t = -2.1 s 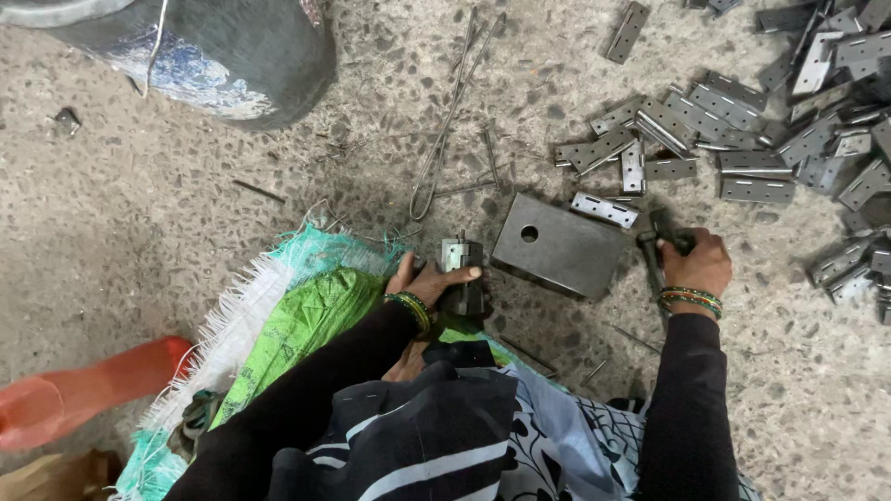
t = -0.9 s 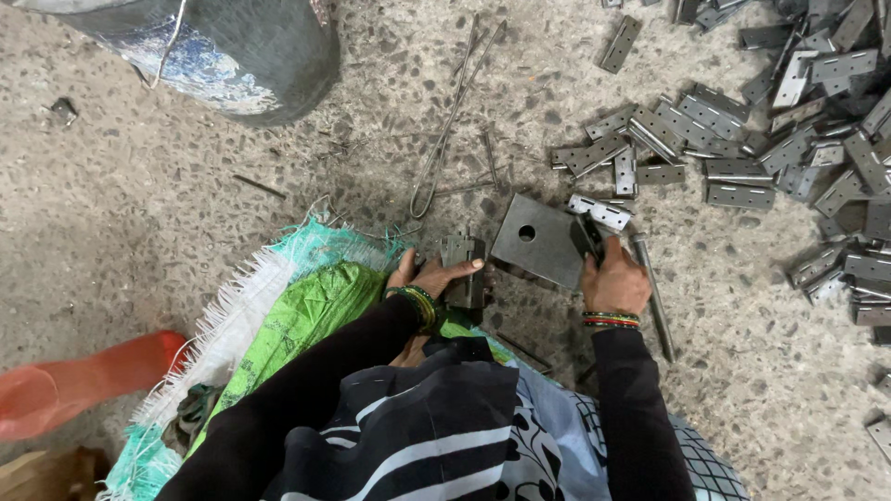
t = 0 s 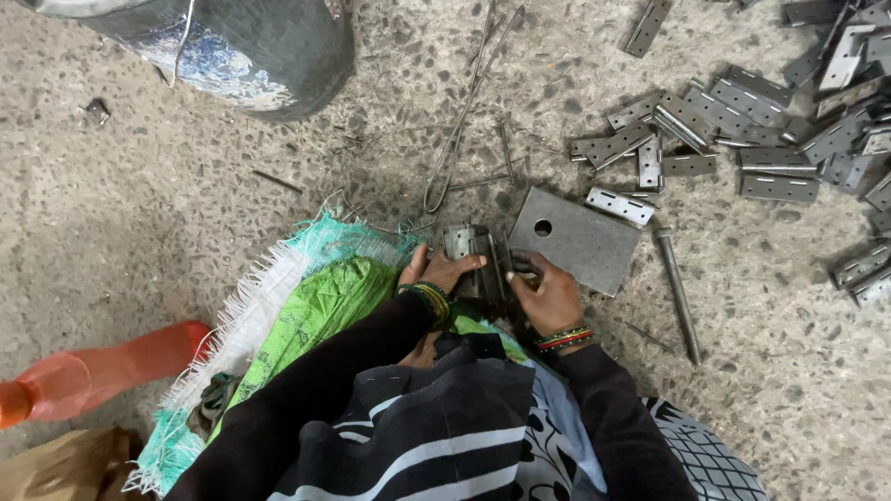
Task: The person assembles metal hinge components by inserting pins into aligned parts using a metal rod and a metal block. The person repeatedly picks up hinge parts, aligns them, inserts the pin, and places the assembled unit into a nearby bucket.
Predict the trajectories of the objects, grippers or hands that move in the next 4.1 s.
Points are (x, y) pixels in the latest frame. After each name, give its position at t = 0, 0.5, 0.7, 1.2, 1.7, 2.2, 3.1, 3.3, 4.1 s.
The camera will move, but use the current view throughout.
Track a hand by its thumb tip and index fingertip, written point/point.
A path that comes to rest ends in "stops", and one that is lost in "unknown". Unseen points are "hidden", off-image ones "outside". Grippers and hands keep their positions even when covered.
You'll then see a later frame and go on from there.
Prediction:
bundle of metal hinges: (468, 259) (470, 264) (471, 258) (486, 264) (484, 262) (478, 260) (484, 263) (484, 259) (481, 269)
shiny steel hinge: (620, 206) (620, 206) (620, 206) (628, 195) (678, 195) (660, 212) (595, 242) (543, 241) hidden
left hand: (465, 250)/(465, 253) (471, 254)/(451, 260) (456, 245)/(462, 256) (470, 249)/(431, 249) (461, 255)/(451, 249) (449, 247)/(458, 255) (440, 254)/(451, 252) (450, 247)/(455, 245) (483, 259)/(493, 258)
right hand: (513, 274)/(518, 253) (527, 265)/(532, 250) (481, 294)/(499, 257) (625, 207)/(642, 178) (692, 210)/(685, 198) (648, 247)/(652, 234) (606, 247)/(606, 253) (556, 264)/(562, 258) (635, 224)/(646, 197)

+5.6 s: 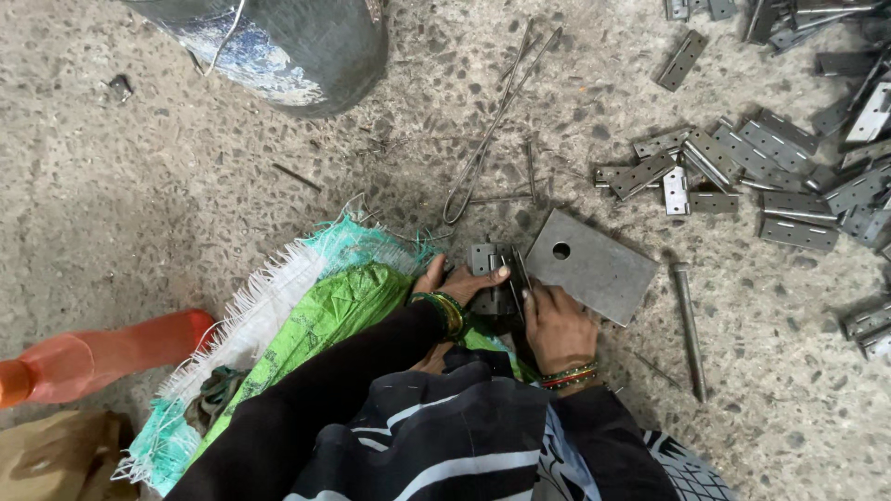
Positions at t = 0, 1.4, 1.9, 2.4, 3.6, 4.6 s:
bundle of metal hinges: (490, 277) (612, 262) (606, 267) (617, 270) (622, 269) (616, 264)
long steel bolt: (691, 331) (691, 331) (683, 304) (680, 321) (696, 290) (644, 294)
left hand: (500, 269)/(490, 280) (610, 295)/(602, 235) (609, 293)/(623, 253) (615, 298)/(626, 246) (617, 300)/(631, 248) (610, 296)/(629, 251)
right hand: (527, 298)/(535, 283) (616, 297)/(648, 268) (677, 320)/(707, 315) (688, 326)/(684, 323) (695, 341)/(727, 308) (659, 333)/(676, 302)

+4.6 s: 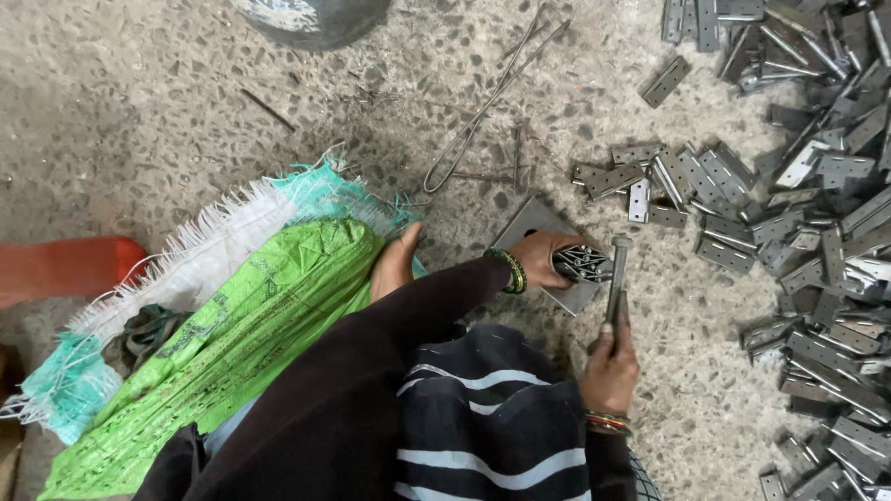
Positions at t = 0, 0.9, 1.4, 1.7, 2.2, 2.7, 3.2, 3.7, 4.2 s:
bundle of metal hinges: (581, 263) (573, 263) (466, 108) hidden hidden hidden hidden hidden hidden
long steel bolt: (614, 295) (631, 300) (599, 335) (596, 324) (615, 348) (626, 349) (632, 347) stops
looped wire hook: (483, 109) (483, 109) (483, 109) (483, 109) (535, 65) (511, 92) (679, 300) (825, 355) (733, 316)
left hand: (570, 292)/(594, 253) (572, 290)/(574, 245) (470, 95)/(459, 101) outside (513, 135)/(500, 94) (483, 127)/(478, 116) (600, 348)/(615, 312) (490, 265)/(493, 253) (491, 249)/(491, 240)
right hand: (614, 330)/(632, 305) (627, 333)/(633, 318) (618, 324)/(619, 332) (594, 304)/(599, 303) (602, 320)/(609, 308) (601, 296)/(610, 284) (654, 290)/(649, 274) (822, 376)/(806, 371) (708, 325)/(696, 316)

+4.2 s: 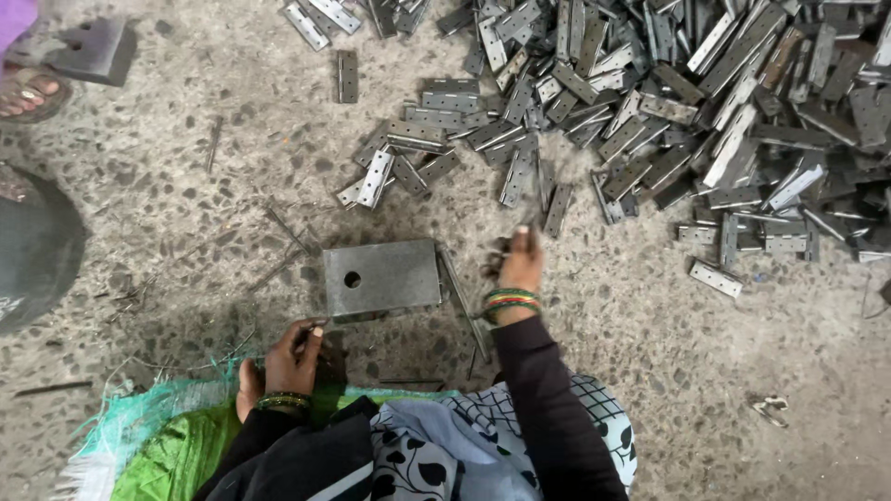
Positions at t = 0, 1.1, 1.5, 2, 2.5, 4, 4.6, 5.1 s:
looped wire hook: (530, 209) (595, 227) (591, 256) (586, 286) (657, 203) (551, 234) (772, 231) (558, 252)
right hand: (525, 229)/(518, 228) (595, 249)/(572, 263) (728, 251)/(715, 254) (567, 269)/(561, 268) (651, 211)/(638, 217) (519, 241)/(512, 239) (580, 243)/(565, 247) (547, 234)/(534, 238)

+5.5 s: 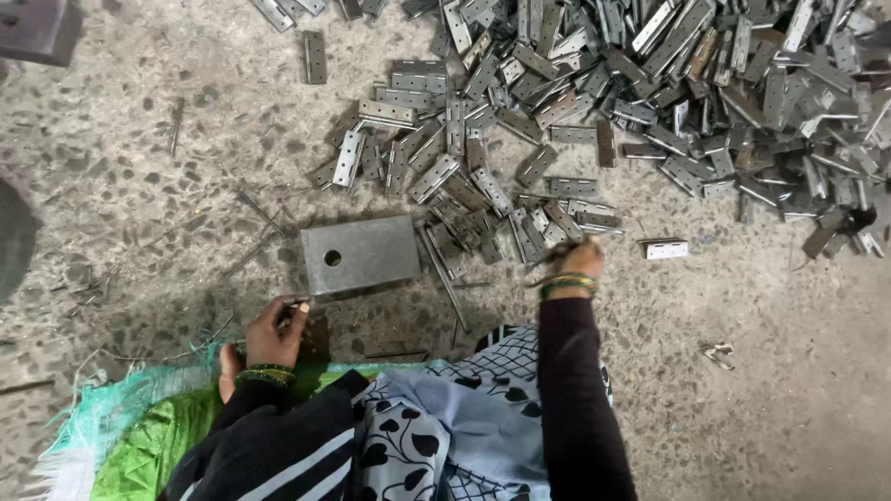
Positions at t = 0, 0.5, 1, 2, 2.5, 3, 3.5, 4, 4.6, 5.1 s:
looped wire hook: (592, 245) (508, 246) (571, 251) (512, 64) (511, 147) (478, 248) (279, 234) (253, 226) stops
brownish steel hinge: hidden hidden hidden (342, 164) (342, 164) (342, 164) (342, 164) (346, 156) (367, 174) (398, 272)
left hand: (305, 307)/(297, 299) (310, 309)/(308, 302) (310, 309)/(305, 301) (313, 316)/(309, 303) (310, 316)/(308, 305) (315, 323)/(306, 315) (329, 320)/(317, 314) (297, 315)/(277, 301) (296, 330)/(271, 301) (295, 323)/(271, 296)
right hand: (584, 239)/(576, 232) (505, 245)/(489, 245) (578, 242)/(557, 245) (513, 65)/(513, 61) (516, 154)/(515, 144) (480, 278)/(480, 270) (282, 242)/(303, 231) (348, 181)/(363, 144) (379, 200)/(391, 178) (403, 247)/(409, 252)

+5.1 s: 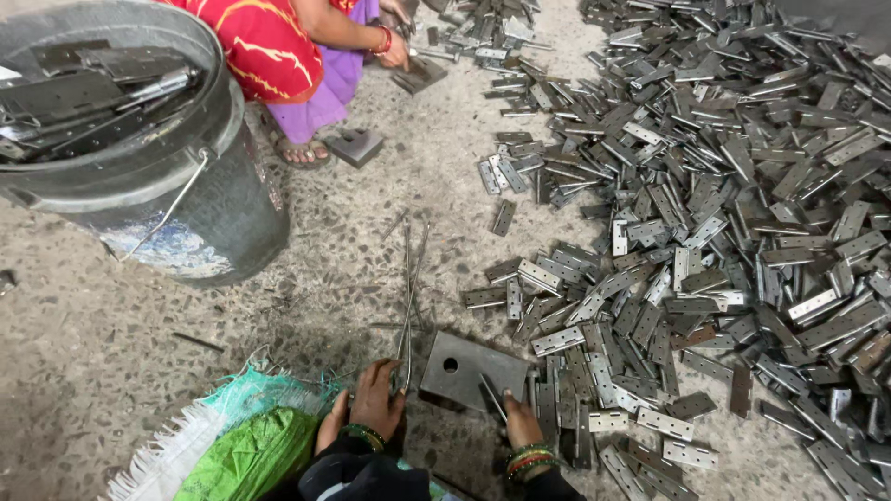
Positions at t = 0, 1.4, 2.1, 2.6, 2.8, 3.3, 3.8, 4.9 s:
brownish steel hinge: (493, 397) (454, 380) (406, 416) (399, 413) (399, 423) (402, 412) (416, 389) (404, 417)
bright silver hinge: (514, 299) (514, 299) (511, 297) (503, 309) (520, 343) (473, 365) (446, 379) (417, 416)
left hand: (399, 388)/(397, 356) (417, 368)/(421, 366) (405, 396)/(410, 406) (398, 402)/(407, 393) (411, 409)/(422, 395) (408, 406)/(418, 398) (367, 387)/(373, 380) (373, 394)/(381, 395)
right hand: (507, 378)/(506, 387) (469, 379)/(463, 386) (502, 323)/(520, 309) (500, 325)/(528, 316) (524, 348)/(525, 360) (482, 392)/(482, 392) (456, 398)/(457, 406) (493, 306)/(490, 281)

